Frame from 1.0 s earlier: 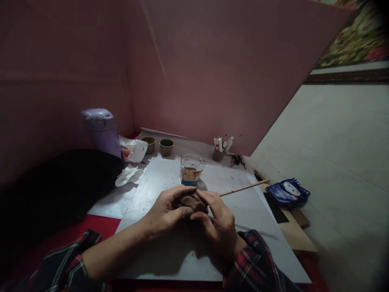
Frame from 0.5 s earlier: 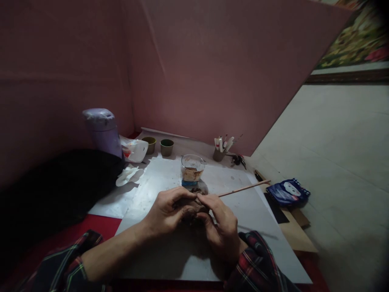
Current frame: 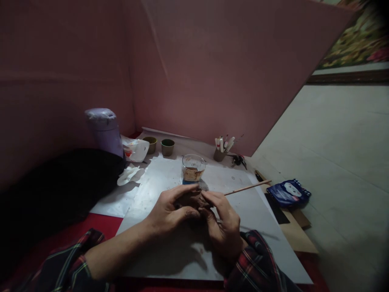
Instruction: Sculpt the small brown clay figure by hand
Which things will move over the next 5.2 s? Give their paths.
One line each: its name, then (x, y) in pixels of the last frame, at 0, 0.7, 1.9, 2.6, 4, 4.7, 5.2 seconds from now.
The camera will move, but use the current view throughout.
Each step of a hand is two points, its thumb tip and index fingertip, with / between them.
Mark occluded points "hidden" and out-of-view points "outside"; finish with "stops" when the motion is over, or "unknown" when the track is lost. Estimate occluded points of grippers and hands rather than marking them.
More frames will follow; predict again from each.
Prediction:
left hand: (196, 209)/(199, 189) (195, 203)/(199, 198) (191, 199)/(196, 191) (194, 204)/(198, 191) (196, 200)/(199, 194) (197, 208)/(198, 199) (198, 211)/(198, 189)

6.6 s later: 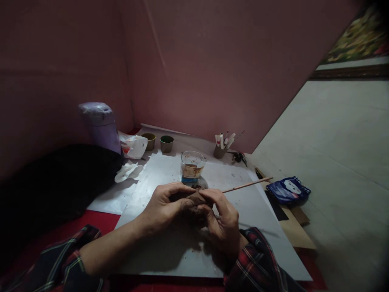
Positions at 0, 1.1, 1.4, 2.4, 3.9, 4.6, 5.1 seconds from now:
left hand: (194, 200)/(198, 193) (196, 203)/(200, 202) (196, 204)/(201, 201) (198, 203)/(200, 202) (197, 206)/(196, 197) stops
right hand: (201, 206)/(200, 194) (201, 209)/(194, 199) stops

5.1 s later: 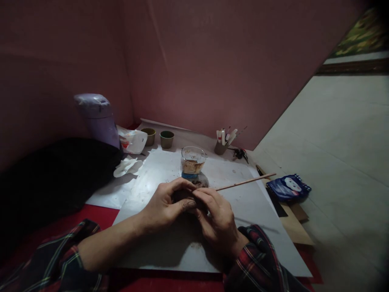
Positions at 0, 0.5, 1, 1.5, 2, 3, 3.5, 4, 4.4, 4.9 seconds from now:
right hand: (197, 206)/(192, 195) (197, 206)/(192, 196) (196, 206)/(191, 196) (200, 206)/(191, 199) (200, 205)/(193, 195) (199, 205)/(196, 191) (197, 205)/(195, 194) (201, 207)/(193, 195) (201, 206)/(199, 189) (200, 206)/(196, 195)

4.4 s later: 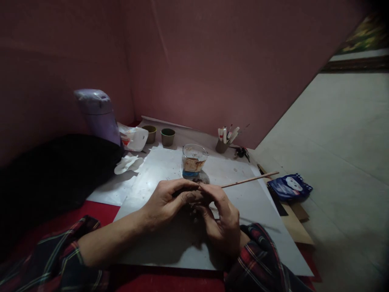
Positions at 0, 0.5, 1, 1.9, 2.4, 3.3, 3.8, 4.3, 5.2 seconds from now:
left hand: (195, 193)/(203, 190) (192, 193)/(198, 192) (194, 194)/(200, 191) (194, 196)/(198, 193) (193, 195)/(200, 181) (192, 187)/(196, 175) (194, 190)/(197, 174) (197, 205)/(201, 178) (199, 205)/(206, 187)
right hand: (203, 204)/(201, 187) (201, 204)/(197, 192) (199, 205)/(197, 189) (199, 209)/(199, 195) (206, 199)/(207, 190) (207, 206)/(199, 190) (209, 205)/(203, 194) (204, 205)/(202, 187) (208, 202)/(207, 186)

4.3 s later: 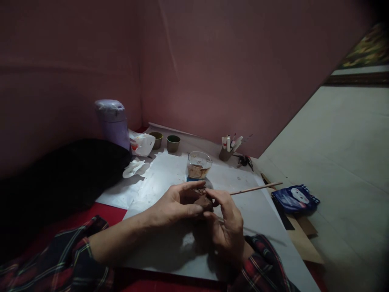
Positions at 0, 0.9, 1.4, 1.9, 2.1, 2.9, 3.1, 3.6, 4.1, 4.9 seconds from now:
left hand: (204, 211)/(207, 185) (204, 211)/(212, 194) (203, 210)/(210, 189) (206, 206)/(206, 189) (205, 208)/(207, 194) (204, 207)/(207, 194) (205, 212)/(208, 195) (203, 198)/(206, 191) (204, 208)/(207, 195) (203, 213)/(207, 188)
right hand: (210, 211)/(208, 194) (214, 208)/(213, 193) (219, 200)/(216, 191) (209, 207)/(214, 191) (210, 207)/(210, 193) (210, 202)/(209, 195) (214, 203)/(210, 191) (207, 209)/(209, 195) (211, 208)/(207, 196) (216, 203)/(212, 199)

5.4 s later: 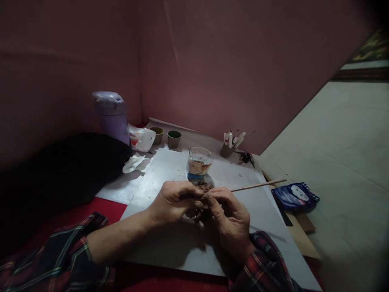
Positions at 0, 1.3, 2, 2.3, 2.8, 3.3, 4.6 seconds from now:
small brown clay figure: (202, 201) (205, 198) (208, 196) (206, 196) stops
left hand: (203, 201)/(203, 199) (202, 187)/(202, 192) (205, 189)/(206, 188) (206, 208)/(205, 194) (206, 197)/(207, 194) (205, 193)/(205, 197) (207, 210)/(208, 190)
right hand: (209, 200)/(208, 200) (207, 204)/(210, 192) (211, 197)/(213, 189) (211, 196)/(211, 191) (213, 200)/(209, 191) (223, 201)/(211, 201) (219, 197)/(211, 190)

